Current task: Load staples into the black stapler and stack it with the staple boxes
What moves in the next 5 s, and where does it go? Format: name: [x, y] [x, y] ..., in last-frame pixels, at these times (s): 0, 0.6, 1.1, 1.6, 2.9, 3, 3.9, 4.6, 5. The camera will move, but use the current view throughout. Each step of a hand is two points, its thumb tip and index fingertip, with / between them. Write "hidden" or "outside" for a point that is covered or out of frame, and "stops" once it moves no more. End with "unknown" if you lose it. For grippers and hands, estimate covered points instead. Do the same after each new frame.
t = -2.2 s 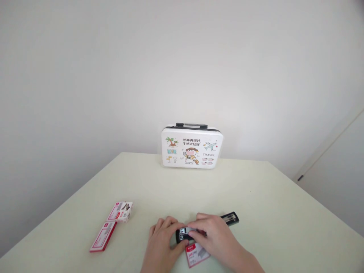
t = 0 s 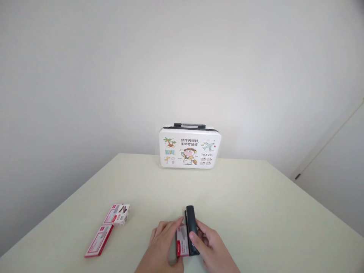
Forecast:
black stapler: [192, 229] [192, 230] [192, 228] [193, 229] [192, 230] [192, 229] [193, 231] [200, 227] [249, 214]
pink-bordered white staple box: [99, 240] [105, 245] [165, 249] [163, 247] [183, 239] [183, 239] hidden hidden hidden
pink-bordered white staple box: [112, 214] [112, 214] [112, 214] [112, 214] [125, 253] [131, 252] [183, 237] [191, 235] [245, 219]
small white box with staple remover picture: [122, 213] [122, 213] [122, 213] [122, 213] [122, 213] [122, 213] [141, 212] [188, 212] [234, 202]
left hand: [173, 262]/[185, 219] [112, 246]/[106, 229] [163, 266]/[157, 232] [156, 260]/[163, 225] [115, 262]/[117, 239] unknown
right hand: [193, 234]/[187, 221] [193, 234]/[187, 220] [193, 234]/[188, 221] [193, 234]/[188, 221] [193, 234]/[187, 222] [193, 235]/[187, 222] [189, 264]/[190, 226] [197, 255]/[193, 233] [250, 234]/[242, 218]

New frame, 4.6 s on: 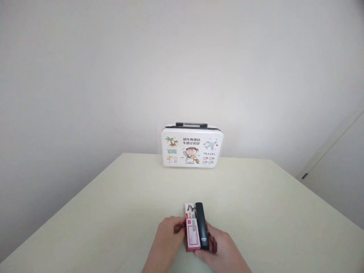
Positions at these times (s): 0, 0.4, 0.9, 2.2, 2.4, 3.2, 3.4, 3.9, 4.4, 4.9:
black stapler: [202, 225] [252, 212] [252, 212] [252, 212] [252, 212] [252, 212] [252, 212] [252, 212] [252, 212] [251, 209]
pink-bordered white staple box: [193, 233] [248, 218] stops
small white box with staple remover picture: [191, 210] [236, 201] stops
left hand: [189, 231]/[197, 227] [236, 218]/[241, 217] [185, 232]/[186, 213] [181, 236]/[181, 213] [181, 236]/[181, 213] [181, 236]/[181, 213] [181, 236]/[181, 213] [181, 236]/[181, 213] [181, 236]/[180, 214] [223, 212]/[223, 216]
right hand: [199, 252]/[195, 230] [252, 233]/[244, 217] [212, 244]/[209, 214] [190, 238]/[194, 215] [191, 238]/[194, 215] unknown

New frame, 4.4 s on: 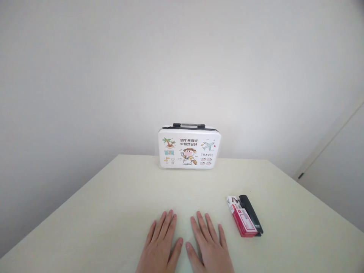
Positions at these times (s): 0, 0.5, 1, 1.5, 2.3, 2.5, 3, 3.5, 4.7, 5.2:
black stapler: [251, 214] [249, 211] [225, 224] [201, 228] [201, 232] [201, 229] [202, 230] [201, 231] [205, 232] [209, 234]
red and white staple box with staples picture: hidden hidden hidden hidden [184, 244] [184, 244] [184, 244] [184, 244] [185, 245] [191, 252]
pink-bordered white staple box: hidden hidden hidden hidden [171, 212] [170, 197] stops
pink-bordered white staple box: [246, 220] [246, 220] [220, 231] [187, 240] [162, 216] [156, 224] [156, 232] [154, 215] [138, 192] [138, 192]
small white box with staple remover picture: [233, 202] [233, 202] [212, 209] [186, 215] [189, 191] stops
left hand: [178, 240]/[177, 217] [221, 215]/[222, 218] [209, 215]/[214, 226] [189, 247]/[182, 220] [166, 225]/[162, 210] [155, 243]/[158, 221] [161, 250]/[163, 242] [161, 251]/[167, 233] [186, 249]/[184, 225] [190, 261]/[189, 239]
right hand: [188, 243]/[192, 218] [242, 211]/[240, 200] [225, 219]/[221, 220] [203, 229]/[202, 215] [202, 229]/[204, 214] [197, 232]/[206, 212] [198, 233]/[205, 215] [198, 235]/[204, 216] [202, 237]/[208, 219] [215, 244]/[208, 226]

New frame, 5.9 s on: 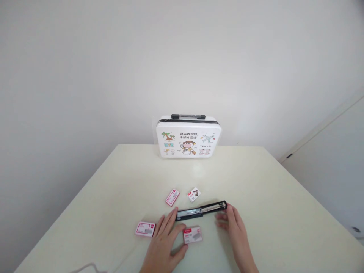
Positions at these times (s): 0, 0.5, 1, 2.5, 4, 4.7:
black stapler: [201, 212] [202, 211] [202, 211] [192, 213] [205, 214] [196, 201]
red and white staple box with staples picture: [192, 234] [195, 232] [187, 234] [191, 233] [171, 219] [183, 214]
small white box with staple remover picture: [194, 194] [194, 194] [194, 194] [194, 194] [194, 194] [185, 196]
left hand: [180, 245]/[186, 229] [180, 242]/[185, 228] [181, 244]/[185, 222] [192, 239]/[189, 219] [172, 218]/[169, 197] [186, 213]/[182, 194]
right hand: [228, 208]/[221, 208] [200, 228]/[203, 237] [185, 215]/[184, 215] [205, 214]/[206, 209] [209, 220]/[212, 218] [194, 203]/[196, 197]

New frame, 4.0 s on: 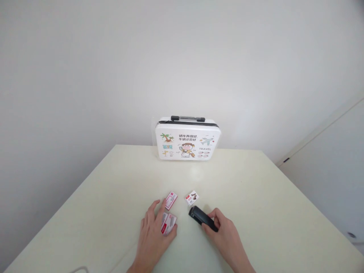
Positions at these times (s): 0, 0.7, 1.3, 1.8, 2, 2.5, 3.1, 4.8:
black stapler: [203, 218] [194, 205] [151, 220] [147, 218] [147, 218] [147, 218] [147, 218] [172, 208]
red and white staple box with staples picture: [168, 224] [181, 219] [142, 225] [136, 227] stops
pink-bordered white staple box: [171, 200] [176, 198] [136, 206] [132, 206] stops
small white box with staple remover picture: [192, 198] [184, 201] [145, 206] [140, 205] stops
left hand: [169, 222]/[167, 201] [183, 217]/[180, 198] [144, 225]/[146, 206] [171, 230]/[175, 212] [185, 228]/[187, 209] [184, 227]/[183, 207] [184, 227]/[183, 207] unknown
right hand: [208, 225]/[211, 223] [192, 207]/[194, 201] [150, 224]/[151, 215] [198, 220]/[198, 205] [205, 229]/[203, 209] [202, 229]/[201, 209] [202, 228]/[200, 208] [175, 215]/[167, 200]

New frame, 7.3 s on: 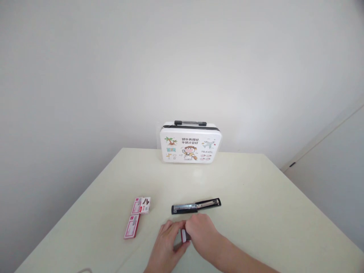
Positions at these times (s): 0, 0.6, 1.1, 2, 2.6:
red and white staple box with staples picture: [187, 235] [199, 231] [194, 235] stops
silver strip of staples: hidden hidden [195, 229] [188, 214] [190, 214]
left hand: [186, 244]/[188, 226] [183, 233]/[183, 225] [176, 216]/[176, 204] [184, 222]/[184, 214] [184, 222]/[185, 214]
right hand: [193, 233]/[192, 236] [208, 238]/[204, 225] [195, 235]/[192, 233] [189, 216]/[189, 213] [214, 211]/[209, 212]

